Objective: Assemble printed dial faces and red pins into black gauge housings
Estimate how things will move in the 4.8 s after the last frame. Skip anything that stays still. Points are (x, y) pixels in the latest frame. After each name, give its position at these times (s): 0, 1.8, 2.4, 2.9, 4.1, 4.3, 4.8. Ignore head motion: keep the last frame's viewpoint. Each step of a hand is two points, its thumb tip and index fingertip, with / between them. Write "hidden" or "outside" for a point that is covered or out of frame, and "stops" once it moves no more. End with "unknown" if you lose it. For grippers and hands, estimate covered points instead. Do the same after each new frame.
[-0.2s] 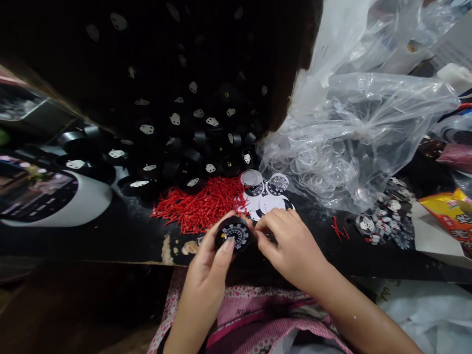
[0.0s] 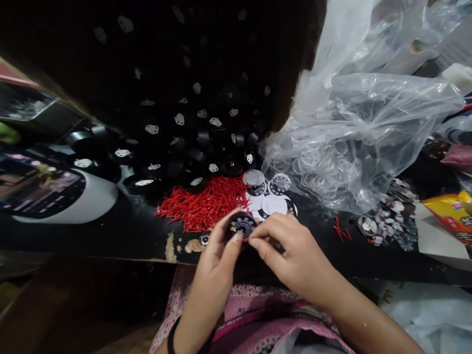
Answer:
black gauge housing with dial: hidden (246, 229) (251, 233) (240, 249) hidden hidden hidden
black gauge housing: hidden hidden hidden hidden (230, 251) (228, 248) (234, 225)
printed dial face: hidden hidden hidden hidden hidden (274, 206) (258, 220)
red pin: (245, 239) (247, 229) hidden hidden hidden hidden hidden
clear round cover: hidden (315, 180) (254, 230) hidden hidden hidden hidden
right hand: (256, 235)/(255, 243) (309, 191)/(302, 185) (259, 223)/(250, 219) (240, 219)/(243, 242) (236, 240)/(240, 242) (264, 219)/(265, 210) (264, 220)/(259, 210)

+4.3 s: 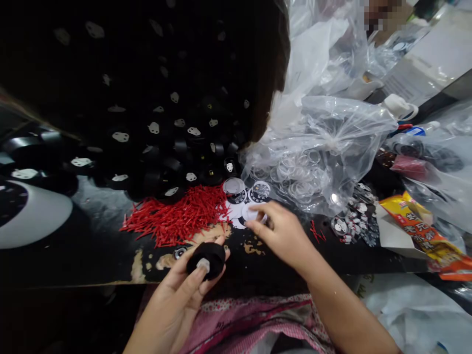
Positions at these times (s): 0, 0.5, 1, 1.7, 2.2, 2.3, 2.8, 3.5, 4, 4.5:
black gauge housing: (206, 261) (213, 235) (228, 237) (218, 262) (191, 245) (191, 241) (194, 238) (195, 239) (217, 237) (213, 244)
printed dial face: (254, 213) (238, 228) (231, 239) (220, 263) (192, 245) (192, 241) (196, 238) (195, 239) (219, 236) hidden
red pin: hidden hidden hidden hidden hidden hidden (228, 222) (224, 233) (220, 242) hidden
left hand: (208, 255)/(208, 239) (198, 236)/(210, 222) (221, 240)/(225, 227) (219, 263)/(218, 244) (194, 244)/(196, 232) (193, 242)/(198, 231) (194, 239)/(202, 228) (198, 237)/(210, 229) (220, 241)/(218, 224) (217, 248)/(218, 234)
right hand: (244, 227)/(246, 218) (244, 228)/(239, 219) (237, 227)/(239, 231) (237, 252)/(227, 245) (230, 219)/(233, 222) (232, 219)/(235, 223) (235, 219)/(238, 224) (226, 237)/(227, 235) (226, 240)/(228, 248) (224, 249)/(233, 262)

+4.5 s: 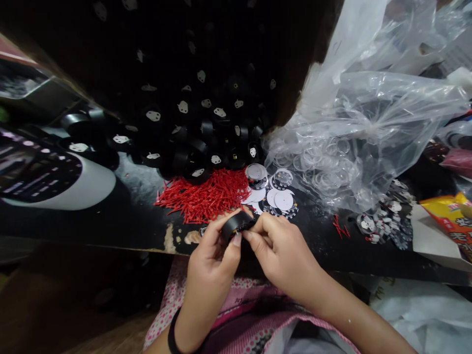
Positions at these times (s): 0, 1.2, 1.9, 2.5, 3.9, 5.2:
black gauge housing: (237, 225) (255, 226) (265, 222) (262, 229) hidden hidden
clear round cover: hidden (327, 179) (269, 219) (263, 231) hidden hidden
left hand: (241, 230)/(241, 216) (249, 232)/(247, 215) (246, 217)/(259, 212) (266, 236)/(263, 211) (179, 179)/(170, 163) (224, 213)/(238, 203)
right hand: (248, 232)/(257, 245) (323, 184)/(325, 167) (294, 206)/(282, 194) (265, 196)/(268, 219) (243, 217)/(238, 227) (279, 208)/(276, 206)

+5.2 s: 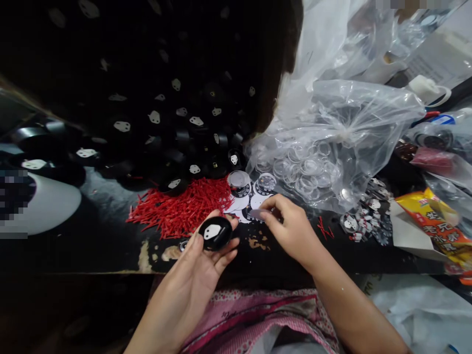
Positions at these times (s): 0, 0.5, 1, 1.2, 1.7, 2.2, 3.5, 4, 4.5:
black gauge housing: (215, 233) (214, 230) (227, 236) (227, 245) (186, 251) (195, 240) (216, 232) (227, 233) (238, 233)
printed dial face: (256, 213) (239, 232) (232, 239) (232, 246) (189, 251) (197, 241) (217, 230) (228, 231) (239, 233)
red pin: hidden hidden hidden hidden hidden (220, 233) (218, 235) (229, 234) (238, 232)
left hand: (202, 226)/(219, 213) (201, 232)/(211, 213) (223, 243)/(223, 223) (231, 248)/(230, 230) (190, 252)/(188, 239) (192, 238)/(196, 224) (219, 242)/(217, 217) unknown
right hand: (261, 215)/(258, 213) (241, 223)/(231, 217) (236, 226)/(238, 223) (240, 241)/(237, 232) (227, 217)/(230, 217) (222, 232)/(226, 234) (229, 237)/(225, 237) (268, 202)/(266, 204) (267, 223)/(258, 210)

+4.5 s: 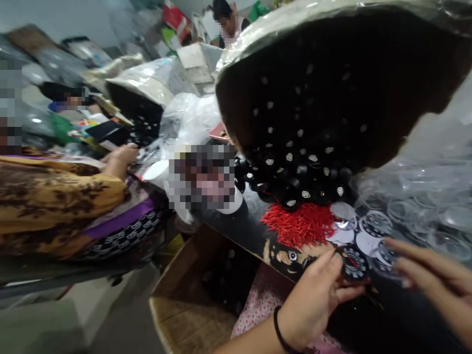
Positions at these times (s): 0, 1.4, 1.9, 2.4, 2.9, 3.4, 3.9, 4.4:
black gauge housing: hidden hidden (297, 258) (331, 274) (341, 270) (335, 257) (342, 268) (312, 268)
printed dial face: hidden hidden (390, 248) (407, 256) (364, 258) (342, 261) (345, 272) (314, 268)
left hand: (342, 257)/(353, 248) (295, 204)/(287, 185) (301, 247)/(301, 233) (312, 250)/(330, 256) (316, 257)/(333, 251) (329, 255)/(331, 242) (336, 264)/(340, 250) (316, 269)/(313, 252)
right hand: (392, 268)/(375, 249) (330, 249)/(324, 257) (384, 257)/(375, 238) (389, 253)/(393, 240) (364, 261)/(357, 236) (352, 256)/(345, 250) (349, 260)/(350, 262) (344, 262)/(335, 259)

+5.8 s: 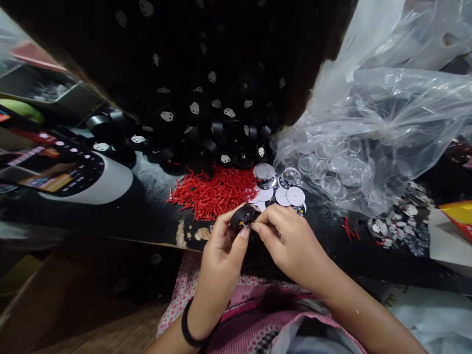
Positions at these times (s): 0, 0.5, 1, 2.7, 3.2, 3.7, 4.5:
black gauge housing: (244, 218) (244, 217) hidden (147, 268) hidden hidden hidden
black gauge housing: hidden hidden hidden hidden hidden (232, 231) (256, 214)
printed dial face: hidden hidden hidden hidden hidden (303, 199) (262, 219)
right hand: (256, 223)/(259, 234) (255, 225)/(252, 225) (285, 202)/(285, 205) (259, 212)/(261, 227) (266, 209)/(263, 220) (289, 203)/(290, 190) (268, 208)/(268, 211)

